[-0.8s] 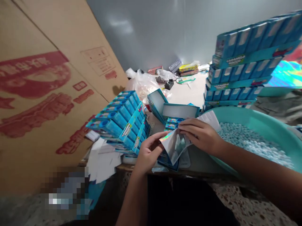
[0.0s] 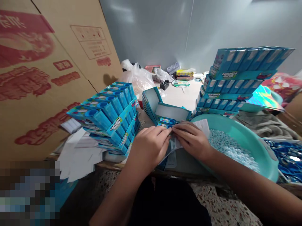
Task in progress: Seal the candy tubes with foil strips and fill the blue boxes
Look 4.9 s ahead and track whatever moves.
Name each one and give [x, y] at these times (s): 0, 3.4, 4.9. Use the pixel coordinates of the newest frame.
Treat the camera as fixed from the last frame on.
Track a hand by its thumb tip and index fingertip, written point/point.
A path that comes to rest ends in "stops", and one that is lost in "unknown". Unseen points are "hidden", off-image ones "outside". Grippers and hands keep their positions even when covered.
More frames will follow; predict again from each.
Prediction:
foil sticker sheet: [189, 138] [210, 146] [210, 146]
left hand: [169, 137]/[172, 130] [166, 127]/[176, 122] [159, 153]/[154, 140]

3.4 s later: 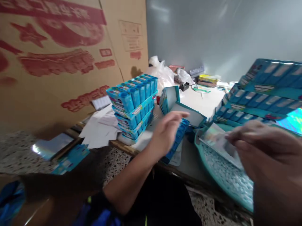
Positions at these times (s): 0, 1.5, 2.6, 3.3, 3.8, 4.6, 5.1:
foil sticker sheet: [221, 144] [221, 144] [224, 127] [237, 137] [238, 141] [227, 144] [247, 160]
silver foil strip: hidden hidden hidden hidden hidden [172, 140] [180, 142]
left hand: [185, 119]/[194, 119] [169, 143]/[166, 131] [188, 136]/[195, 131] [197, 128]/[205, 125] [194, 129]/[206, 129] [172, 137]/[168, 129] [179, 142]/[174, 127]

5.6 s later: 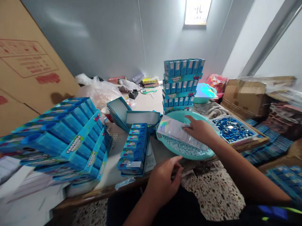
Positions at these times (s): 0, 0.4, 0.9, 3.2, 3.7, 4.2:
foil sticker sheet: [182, 132] [184, 132] [169, 123] hidden hidden [138, 158]
left hand: [179, 169]/[181, 157] [171, 172]/[174, 162] [147, 173]/[155, 165] unknown
right hand: [185, 128]/[185, 117] [181, 128]/[185, 125] [180, 122]/[176, 122] unknown

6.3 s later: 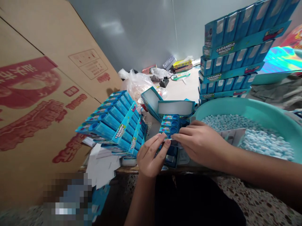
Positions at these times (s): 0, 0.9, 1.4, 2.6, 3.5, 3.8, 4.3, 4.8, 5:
foil sticker sheet: [224, 137] [225, 136] [224, 136] [223, 135] [223, 136] [224, 136] [225, 135] [226, 136] [192, 139]
left hand: [165, 145]/[171, 142] [164, 144]/[168, 139] [163, 146]/[170, 141] [165, 143]/[168, 137] [162, 145]/[169, 140] [163, 143]/[170, 138] [162, 145]/[170, 140] [165, 143]/[165, 138] [163, 134]/[154, 123]
right hand: [182, 140]/[176, 143] [181, 138]/[175, 140] [181, 138]/[173, 139] [180, 137]/[175, 139] [180, 137]/[176, 140] [181, 137]/[175, 139] [180, 137]/[175, 139] [180, 137]/[177, 140] [180, 131]/[169, 127]

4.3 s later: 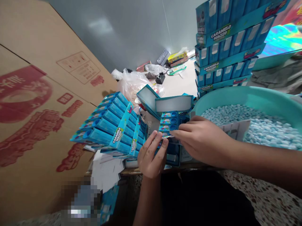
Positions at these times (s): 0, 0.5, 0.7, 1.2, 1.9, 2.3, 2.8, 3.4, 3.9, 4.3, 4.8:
foil sticker sheet: [226, 130] [227, 131] [192, 137] [202, 136] [198, 138] [199, 138] [199, 135] [197, 138] [196, 137] stops
left hand: [162, 145]/[169, 141] [165, 143]/[163, 139] [161, 134]/[151, 124] [174, 129]/[171, 127] [173, 129]/[169, 129] stops
right hand: [179, 136]/[174, 138] [179, 136]/[176, 140] [178, 130]/[167, 126] [175, 125]/[170, 127] [174, 126]/[174, 129] [175, 126]/[174, 130] [176, 126]/[171, 125] [178, 129]/[174, 130] unknown

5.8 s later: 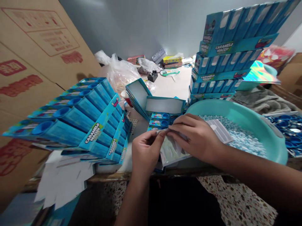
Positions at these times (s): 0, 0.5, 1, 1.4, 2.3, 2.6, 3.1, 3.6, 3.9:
foil sticker sheet: [193, 143] [193, 142] [191, 134] [187, 129] [223, 132] stops
silver foil strip: hidden hidden hidden hidden [207, 110] [167, 144] [160, 145] [160, 148] [161, 148]
left hand: [167, 133]/[166, 136] [166, 131]/[165, 134] [162, 130]/[162, 130] [158, 129]/[158, 129] [180, 115]/[174, 104] [180, 148]/[166, 126] [156, 144]/[151, 134] [145, 143]/[148, 138] [148, 145]/[149, 136]
right hand: [169, 132]/[169, 135] [171, 133]/[171, 139] [167, 143]/[167, 144] [168, 167]/[172, 170] [225, 96]/[225, 91] [173, 134]/[177, 131] [163, 142]/[172, 140] [166, 148]/[176, 144] [166, 148]/[175, 143]

